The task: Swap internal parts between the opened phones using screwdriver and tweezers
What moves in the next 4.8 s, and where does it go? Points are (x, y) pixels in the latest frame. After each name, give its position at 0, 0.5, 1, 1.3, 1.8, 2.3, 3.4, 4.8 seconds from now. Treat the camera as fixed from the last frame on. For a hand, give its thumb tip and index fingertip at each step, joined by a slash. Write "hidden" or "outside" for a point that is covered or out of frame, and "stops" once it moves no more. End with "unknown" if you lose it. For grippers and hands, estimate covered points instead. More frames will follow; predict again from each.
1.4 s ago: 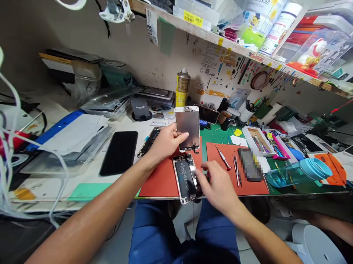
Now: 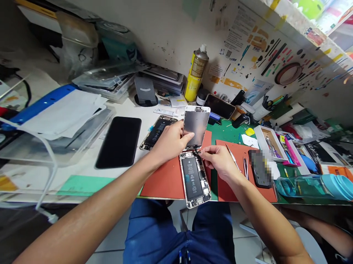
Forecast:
left hand: (196, 134)/(192, 133) (195, 138)/(190, 139) (193, 138)/(189, 142) (193, 139)/(188, 144) (193, 140)/(190, 142) (191, 140)/(189, 143) (193, 139)/(188, 143) (192, 139)/(186, 143)

